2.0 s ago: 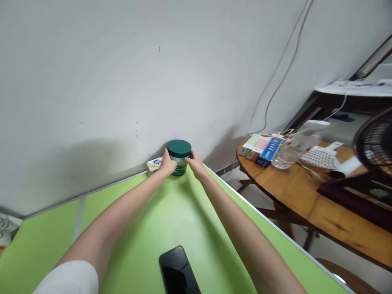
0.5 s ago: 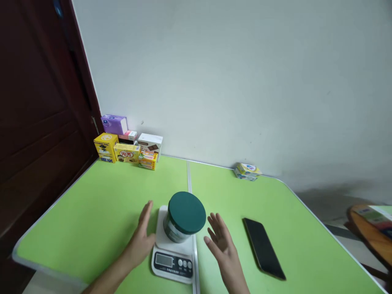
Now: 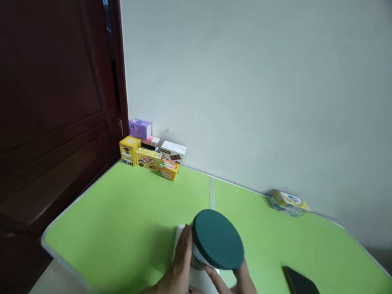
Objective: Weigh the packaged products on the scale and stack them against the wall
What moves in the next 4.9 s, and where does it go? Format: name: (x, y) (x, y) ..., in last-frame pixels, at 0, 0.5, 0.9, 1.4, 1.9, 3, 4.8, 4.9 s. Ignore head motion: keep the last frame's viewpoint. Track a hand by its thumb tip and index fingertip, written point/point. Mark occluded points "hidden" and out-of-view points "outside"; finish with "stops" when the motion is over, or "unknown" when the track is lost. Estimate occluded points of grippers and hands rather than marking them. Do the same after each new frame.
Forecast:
green tub with dark green lid: (214, 243) (133, 171) (123, 161) stops
yellow and white soap box: (290, 201) (290, 201) (290, 201) (290, 201) (290, 201) (311, 202) (193, 240) (190, 219)
left hand: (189, 290)/(190, 227) (127, 174)/(122, 165) (120, 157)/(115, 153) (119, 168)/(110, 161) (189, 267)/(201, 263) (313, 200)/(313, 200) (182, 261)/(178, 227) (178, 235)/(174, 210)
right hand: (209, 260)/(221, 233) (133, 178)/(141, 162) (123, 165)/(131, 154) (132, 178)/(136, 164) (214, 273)/(204, 249) (333, 212)/(325, 204) (202, 256)/(207, 238) (195, 237)/(202, 221)

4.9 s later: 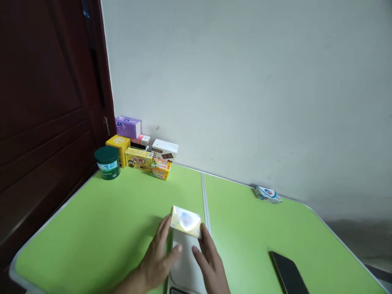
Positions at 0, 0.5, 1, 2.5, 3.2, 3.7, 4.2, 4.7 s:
yellow and white soap box: (186, 222) (163, 161) stops
blue and white soap box: (268, 194) (268, 194) (268, 194) (277, 210) (196, 257) (196, 259) (183, 205) (165, 153)
left hand: (177, 244)/(170, 215) (159, 163)/(156, 157) (171, 234)/(179, 231) (271, 201)/(268, 201) (183, 260)/(174, 238) (173, 274)/(176, 250) (169, 229)/(168, 209) (154, 154)/(155, 153)
right hand: (193, 242)/(198, 223) (165, 168)/(170, 159) (192, 234)/(188, 218) (300, 223)/(289, 213) (226, 289)/(219, 262) (230, 288)/(226, 265) (195, 229)/(199, 212) (169, 159)/(173, 154)

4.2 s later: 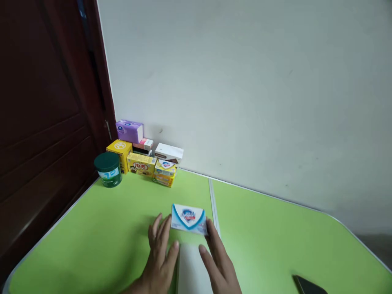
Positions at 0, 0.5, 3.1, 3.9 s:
green tub with dark green lid: (108, 170) (108, 170) (113, 170) (212, 274)
blue and white soap box: (189, 219) (169, 157) stops
left hand: (174, 247)/(172, 222) (157, 159)/(158, 157) (108, 174)/(105, 163) (189, 291)/(182, 244)
right hand: (204, 250)/(208, 227) (173, 165)/(178, 158) (110, 178)/(121, 157) outside/(247, 257)

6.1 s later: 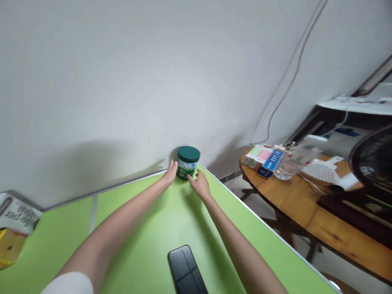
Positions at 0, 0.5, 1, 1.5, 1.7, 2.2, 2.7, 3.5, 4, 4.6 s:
blue and white soap box: outside outside outside outside outside outside outside (167, 174) (167, 173) (170, 175)
right hand: (187, 177)/(192, 170) outside outside outside outside outside outside (173, 184)/(167, 174) (173, 183)/(166, 175) outside

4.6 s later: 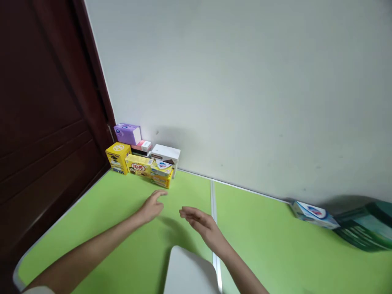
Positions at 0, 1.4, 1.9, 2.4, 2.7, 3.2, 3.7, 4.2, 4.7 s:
yellow and white soap box: (162, 167) (162, 167) (184, 283) (287, 240) (315, 215) (317, 205) (321, 208) stops
left hand: (161, 207)/(168, 194) outside/(158, 265) outside/(192, 264) (308, 262)/(310, 238) (332, 232)/(329, 215) (331, 217)/(332, 205) (321, 230)/(329, 222) (174, 243)/(183, 235) (154, 187)/(148, 174)
right hand: (189, 219)/(183, 209) outside outside/(214, 288) outside (366, 275)/(360, 250) (337, 234)/(343, 216) (333, 246)/(323, 225) (200, 255)/(193, 240) (168, 186)/(175, 177)

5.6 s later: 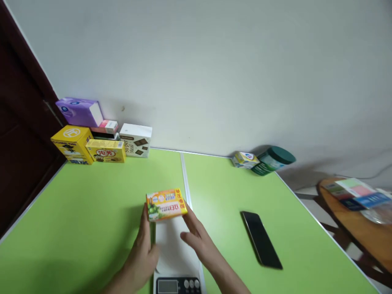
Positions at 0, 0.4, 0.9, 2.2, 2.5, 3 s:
orange laundry soap pack: (166, 205) (187, 242) (188, 242) (247, 154) (252, 155) (250, 157)
left hand: (153, 244)/(145, 208) (166, 281)/(160, 235) (166, 273)/(151, 230) (235, 167)/(225, 148) (237, 169)/(228, 149) (182, 216)/(188, 201)
right hand: (182, 236)/(177, 199) (203, 279)/(199, 233) (206, 286)/(205, 233) (245, 164)/(247, 151) (241, 173)/(242, 159) (210, 210)/(197, 199)

